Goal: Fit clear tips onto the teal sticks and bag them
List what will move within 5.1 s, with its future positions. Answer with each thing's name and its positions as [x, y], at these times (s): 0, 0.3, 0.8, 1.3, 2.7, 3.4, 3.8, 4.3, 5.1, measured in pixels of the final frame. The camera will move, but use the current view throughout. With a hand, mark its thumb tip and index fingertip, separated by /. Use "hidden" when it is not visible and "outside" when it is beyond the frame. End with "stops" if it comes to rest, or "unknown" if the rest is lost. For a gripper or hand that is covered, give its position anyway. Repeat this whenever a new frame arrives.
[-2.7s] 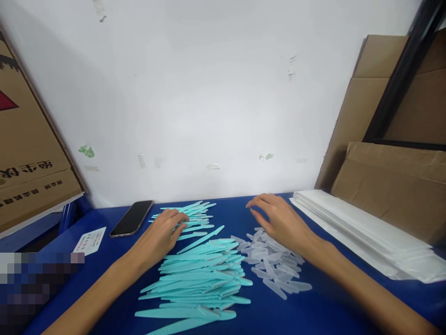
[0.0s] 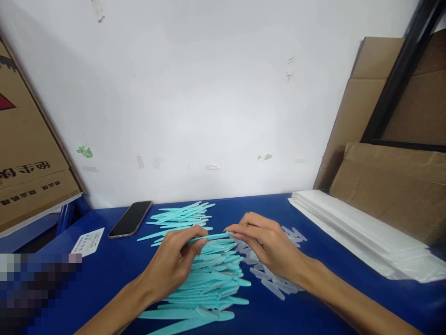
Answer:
teal plastic stick: [213, 237] [210, 229] [193, 229] [194, 229] hidden hidden hidden hidden hidden
teal plastic stick: hidden hidden hidden hidden [197, 245] [209, 230] [216, 242] [190, 220] hidden
clear plastic tip: [231, 234] [229, 226] [209, 228] [209, 229] hidden hidden hidden hidden hidden
clear plastic tip: hidden hidden hidden hidden [251, 228] [237, 228] [233, 241] [208, 216] hidden
left hand: [207, 239]/[208, 245] [202, 231]/[205, 232] [193, 231]/[193, 231] [198, 241]/[199, 251] [198, 245]/[195, 249] [200, 231]/[203, 234] [208, 243]/[216, 241] [189, 222]/[191, 222] [200, 247]/[199, 253]
right hand: [237, 234]/[224, 231] [236, 228]/[226, 221] [247, 215]/[244, 217] [256, 234]/[252, 232] [252, 230]/[254, 232] [239, 232]/[234, 230] [233, 244]/[229, 241] [249, 218]/[238, 213] [254, 214]/[247, 216]

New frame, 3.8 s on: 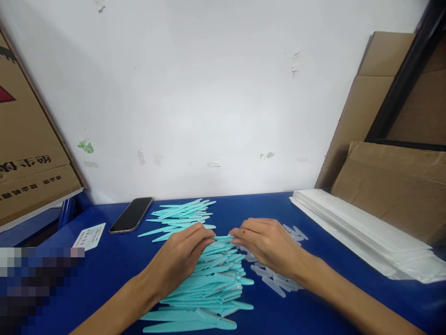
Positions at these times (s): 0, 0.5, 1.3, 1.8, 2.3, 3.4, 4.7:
teal plastic stick: [217, 239] [191, 216] hidden hidden hidden hidden hidden
clear plastic tip: [234, 238] [209, 213] hidden hidden hidden hidden hidden
left hand: [210, 239]/[217, 238] [190, 219]/[192, 219] [201, 243]/[200, 249] [206, 243]/[202, 251] [210, 241]/[206, 249] [208, 240]/[205, 247] [205, 240]/[204, 244]
right hand: [234, 241]/[230, 238] [251, 216]/[240, 210] [256, 212]/[248, 214] [264, 237]/[261, 232] [256, 228]/[256, 230] [250, 227]/[248, 230] [249, 229]/[247, 232]

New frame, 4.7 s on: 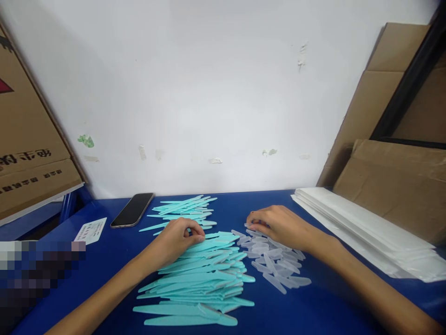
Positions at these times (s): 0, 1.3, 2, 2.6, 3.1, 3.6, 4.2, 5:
teal plastic stick: [198, 239] [208, 217] [214, 219] [216, 227] [202, 213] hidden hidden hidden
teal plastic stick: hidden hidden hidden hidden hidden hidden [198, 246] [200, 231]
clear plastic tip: [249, 225] [242, 210] [239, 217] [236, 225] [220, 210] hidden hidden hidden
left hand: [206, 236]/[205, 240] [199, 219]/[199, 224] [205, 222]/[205, 226] [205, 227]/[210, 230] [193, 215]/[196, 216] [192, 219]/[193, 220] [207, 241]/[204, 245] [203, 229]/[200, 236]
right hand: [250, 225]/[248, 229] [247, 214]/[237, 210] [240, 219]/[237, 217] [234, 229]/[233, 226] [246, 210]/[239, 209] [248, 212]/[241, 213] [246, 215]/[240, 216] [263, 222]/[260, 223]

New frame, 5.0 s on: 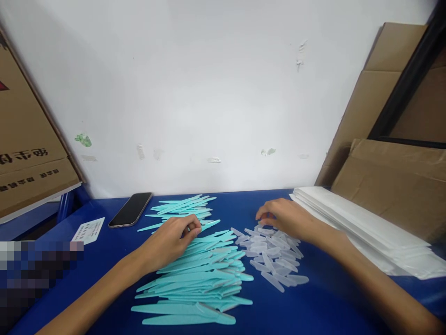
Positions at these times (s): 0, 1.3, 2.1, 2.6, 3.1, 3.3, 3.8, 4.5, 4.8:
teal plastic stick: [199, 230] [205, 222] [214, 233] [185, 211] hidden hidden hidden hidden hidden
teal plastic stick: hidden hidden hidden [200, 237] [201, 237] [201, 237] [203, 229] [207, 224] [208, 224]
clear plastic tip: [261, 223] [236, 219] [229, 232] hidden hidden hidden hidden hidden hidden
clear plastic tip: hidden hidden hidden [236, 233] [236, 232] [237, 233] [235, 229] [239, 217] [241, 212]
left hand: [202, 228]/[198, 235] [202, 223]/[206, 223] [211, 235]/[217, 236] [188, 214]/[193, 209] [200, 234]/[201, 236] [199, 235]/[197, 238] [197, 229]/[198, 235] [200, 226]/[201, 228] [201, 226]/[203, 228]
right hand: [262, 221]/[258, 222] [240, 220]/[234, 218] [234, 234]/[222, 233] [248, 212]/[237, 206] [238, 230]/[238, 232] [238, 235]/[238, 235] [241, 226]/[242, 232] [244, 217]/[236, 219] [239, 218]/[234, 208]

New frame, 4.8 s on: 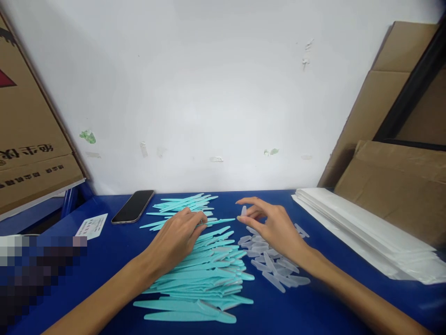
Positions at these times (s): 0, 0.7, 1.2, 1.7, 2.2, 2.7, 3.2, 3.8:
teal plastic stick: [210, 222] [213, 222] [213, 224] [215, 228] [213, 221] [187, 211] hidden hidden
clear plastic tip: [244, 211] [239, 219] [238, 220] [234, 222] [232, 219] hidden hidden hidden
clear plastic tip: hidden hidden hidden hidden hidden hidden [249, 229] [244, 214]
left hand: [203, 224]/[205, 226] [204, 224]/[206, 226] [205, 224]/[208, 227] [210, 228]/[215, 228] [207, 223]/[210, 223] [187, 212]/[189, 214] [203, 234]/[201, 235] [202, 229]/[202, 236]
right hand: [241, 217]/[237, 207] [239, 213]/[245, 221] [240, 214]/[243, 221] [236, 219]/[239, 226] [237, 217]/[235, 221] [246, 230]/[250, 228] [246, 225]/[250, 230] [246, 215]/[247, 217]

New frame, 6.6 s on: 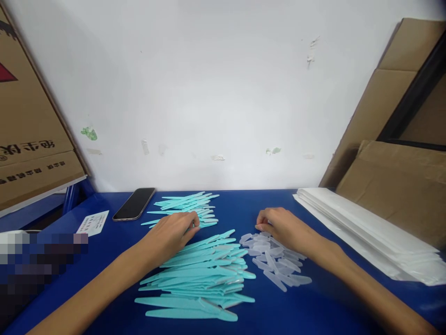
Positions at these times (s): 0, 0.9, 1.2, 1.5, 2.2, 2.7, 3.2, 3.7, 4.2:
teal plastic stick: [195, 226] [208, 223] [215, 224] [217, 225] [220, 234] [189, 205] hidden hidden hidden
teal plastic stick: hidden hidden hidden hidden hidden [197, 243] [197, 243] [198, 242] [198, 231]
clear plastic tip: [259, 226] [240, 219] [238, 223] [237, 225] [232, 233] hidden hidden hidden hidden
left hand: [197, 227]/[195, 231] [207, 226]/[212, 224] [209, 227]/[217, 225] [210, 228]/[219, 225] [216, 236]/[226, 234] [185, 207]/[191, 202] [209, 240]/[207, 239] [209, 236]/[207, 243] [205, 228]/[205, 233]
right hand: [259, 224]/[259, 229] [242, 221]/[232, 213] [239, 226]/[232, 222] [238, 226]/[232, 224] [234, 236]/[229, 238] [246, 212]/[254, 214] [249, 212]/[260, 216] [249, 214]/[254, 217] [269, 224]/[269, 227]

